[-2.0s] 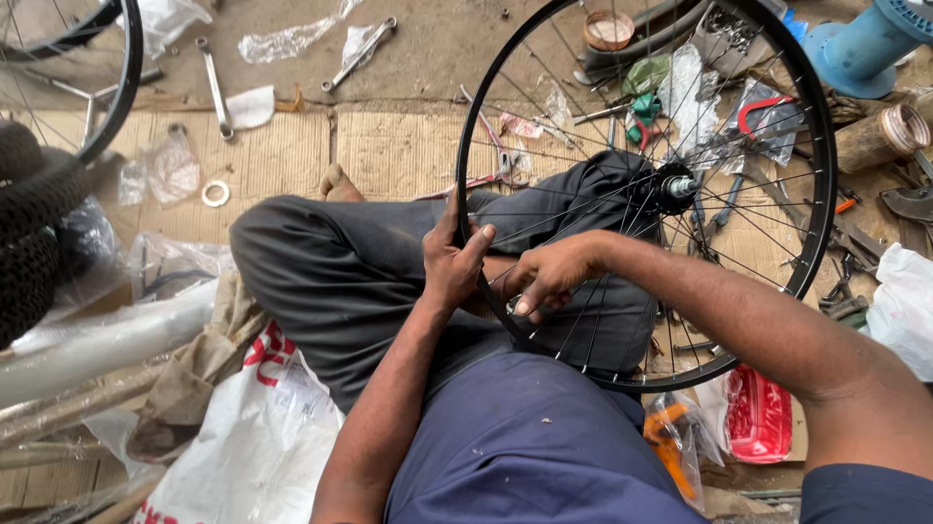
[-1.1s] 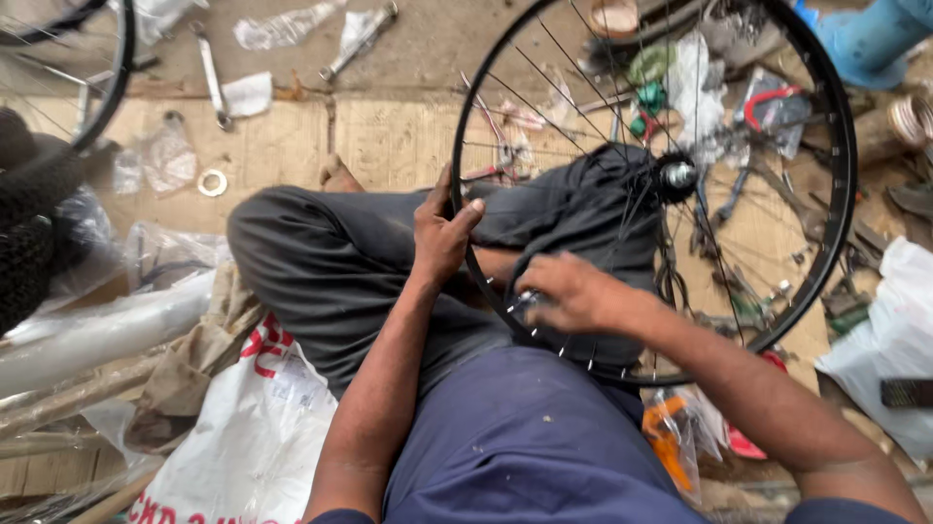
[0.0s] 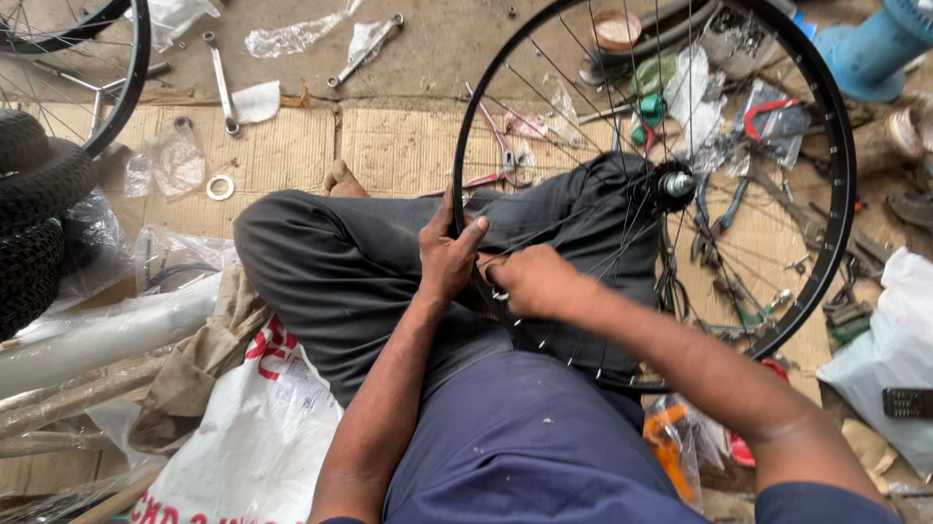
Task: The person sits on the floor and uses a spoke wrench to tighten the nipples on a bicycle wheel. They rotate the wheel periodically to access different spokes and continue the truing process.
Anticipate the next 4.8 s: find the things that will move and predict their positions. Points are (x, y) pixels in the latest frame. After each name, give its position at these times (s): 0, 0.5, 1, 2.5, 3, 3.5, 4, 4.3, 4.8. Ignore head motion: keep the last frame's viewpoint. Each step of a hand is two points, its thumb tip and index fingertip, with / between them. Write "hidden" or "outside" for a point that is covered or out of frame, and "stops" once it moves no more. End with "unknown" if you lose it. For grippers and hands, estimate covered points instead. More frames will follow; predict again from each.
right hand: (516, 299)/(509, 283) (512, 310)/(505, 296) (516, 300)/(502, 286) (509, 279)/(495, 269) (515, 298)/(498, 266) (507, 302)/(498, 277) (496, 299)/(501, 293) (515, 302)/(490, 280) (520, 293)/(507, 278)

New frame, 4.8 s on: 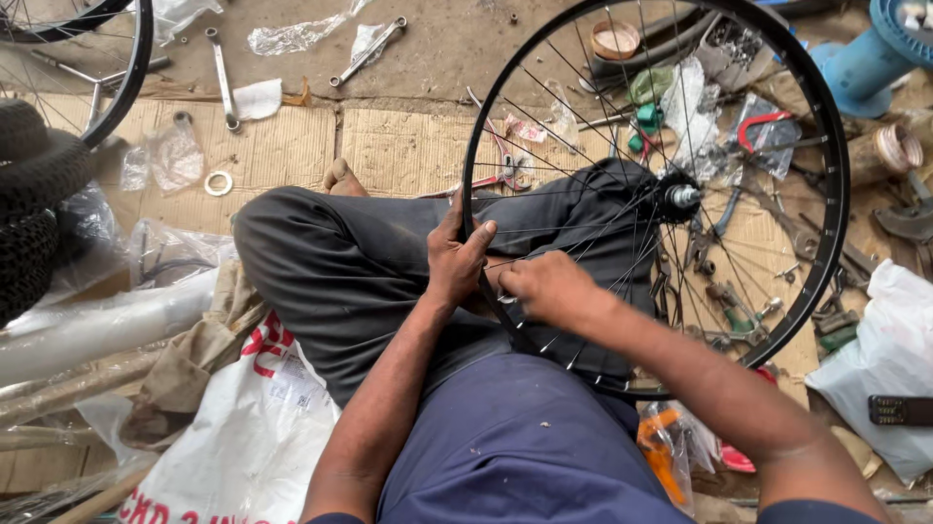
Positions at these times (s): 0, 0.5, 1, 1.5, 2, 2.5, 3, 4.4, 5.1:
small round metal spoke wrench: (506, 294) (521, 274) (513, 294) (515, 298) (522, 307) (523, 301) (530, 313) (518, 303) (519, 308)
left hand: (492, 227)/(467, 183) (485, 210)/(462, 169) (487, 218)/(462, 174) (492, 223)/(464, 177) (501, 224)/(472, 178) (499, 222)/(471, 178) (494, 210)/(462, 165) (496, 231)/(467, 184) (502, 227)/(474, 180)
right hand: (523, 297)/(510, 282) (527, 292)/(528, 276) (522, 311)/(494, 279) (522, 319)/(521, 305) (533, 322)/(529, 297) (541, 301)/(516, 287) (537, 334)/(525, 300) (527, 319)/(527, 308) (531, 316)/(522, 290)

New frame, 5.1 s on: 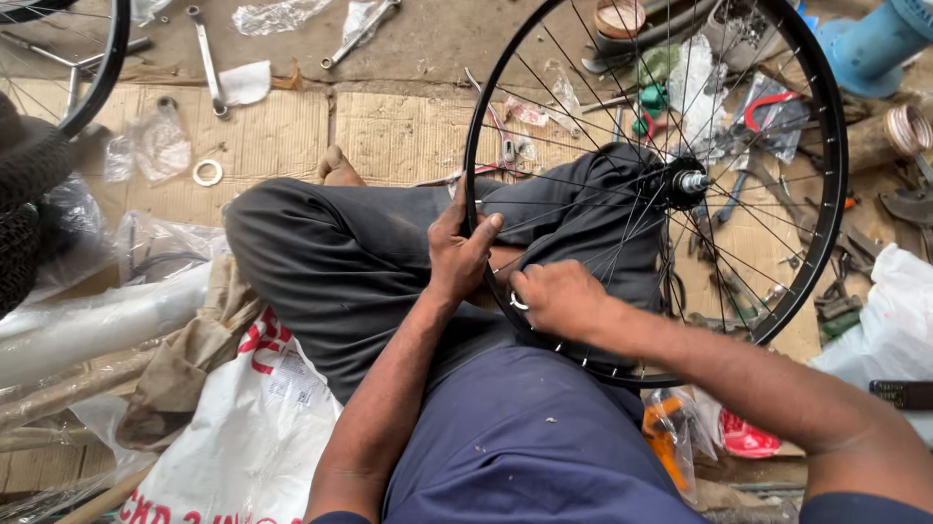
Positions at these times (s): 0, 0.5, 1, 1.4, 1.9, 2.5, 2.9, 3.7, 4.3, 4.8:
small round metal spoke wrench: (518, 300) (516, 297) (515, 294) (523, 247) (507, 287) (507, 291) (509, 291) (514, 292) (516, 282) (495, 280)
left hand: (498, 218)/(468, 169) (495, 219)/(464, 170) (494, 219)/(463, 173) (490, 220)/(462, 177) (484, 210)/(458, 166) (482, 205)/(464, 168) (485, 208)/(459, 167) (493, 214)/(465, 166) (482, 202)/(451, 155) (441, 188)/(450, 169)
right hand: (530, 308)/(521, 281) (515, 302)/(522, 297) (534, 302)/(521, 292) (546, 251)/(529, 247) (515, 291)/(501, 277) (517, 301)/(491, 278) (500, 299)/(508, 295) (528, 308)/(513, 284) (532, 279)/(512, 269) (494, 280)/(491, 272)

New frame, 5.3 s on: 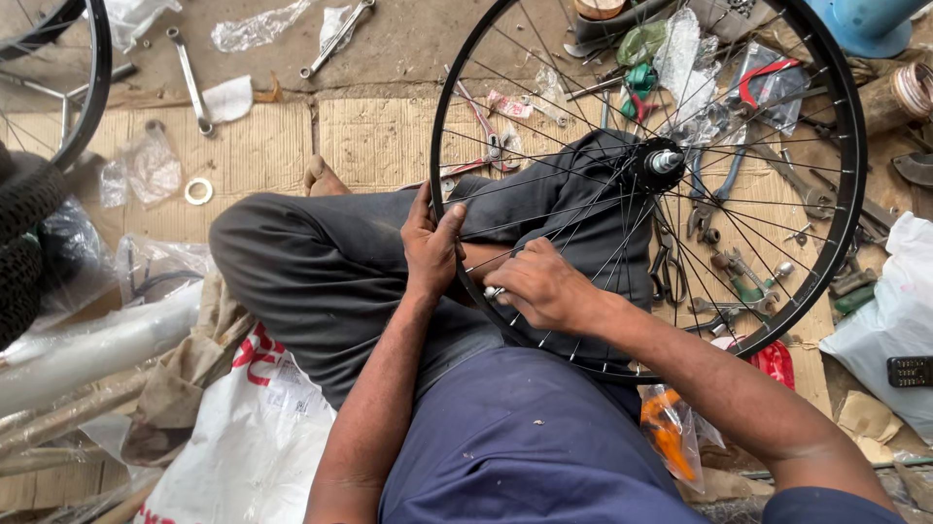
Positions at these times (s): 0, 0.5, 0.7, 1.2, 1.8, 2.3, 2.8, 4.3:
small round metal spoke wrench: (494, 291) (493, 294) (502, 295) (502, 296) (503, 298) (497, 285) (491, 273) hidden
right hand: (500, 301)/(491, 287) (497, 280)/(492, 275) (511, 313)/(475, 282) (516, 314)/(497, 299) (516, 318)/(477, 282) (497, 306)/(504, 300) (502, 277)/(490, 265) (484, 293)/(491, 291)

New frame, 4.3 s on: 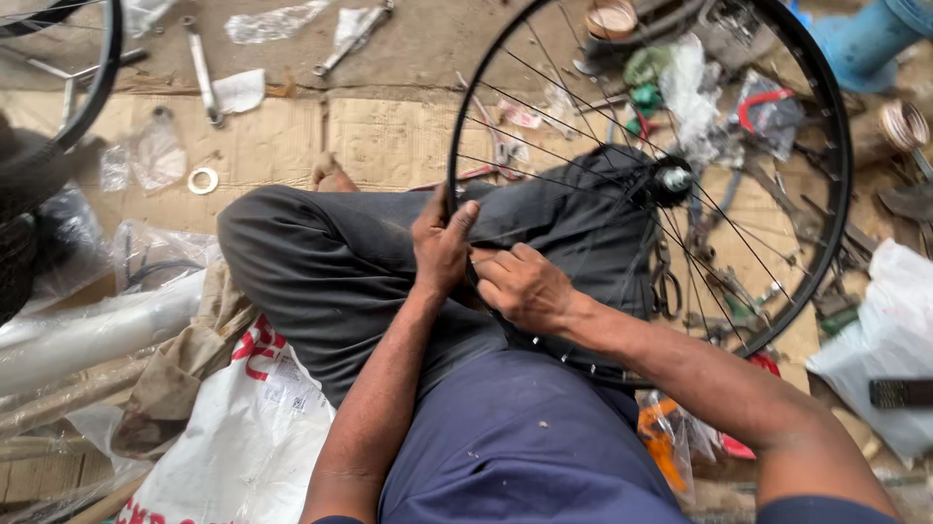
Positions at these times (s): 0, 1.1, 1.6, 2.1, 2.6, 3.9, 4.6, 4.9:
right hand: (489, 290)/(497, 289) (522, 279)/(517, 270) (513, 285)/(509, 273) (500, 290)/(505, 288) (537, 278)/(537, 271) (500, 293)/(503, 286) (509, 290)/(490, 273) (510, 302)/(504, 291)

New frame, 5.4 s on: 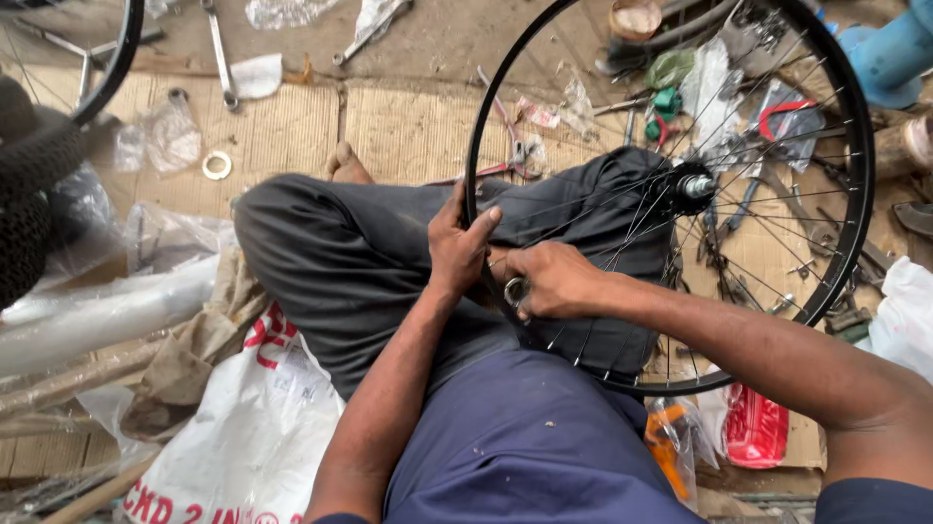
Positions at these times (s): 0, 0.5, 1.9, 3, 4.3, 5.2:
black spoked bicycle wheel: (681, 186) (675, 187) (675, 188) (576, 35) (462, 77) (457, 69)
small round metal spoke wrench: (516, 291) (515, 296) (618, 233) hidden hidden hidden
left hand: (497, 210)/(477, 174) (497, 211)/(481, 177) (514, 254)/(494, 208) (501, 234)/(477, 197) (404, 30)/(386, 70) (381, 36)/(383, 63)
right hand: (524, 311)/(508, 280) (532, 292)/(500, 278) (606, 254)/(626, 238) outside (490, 38)/(474, 59) (483, 52)/(486, 74)

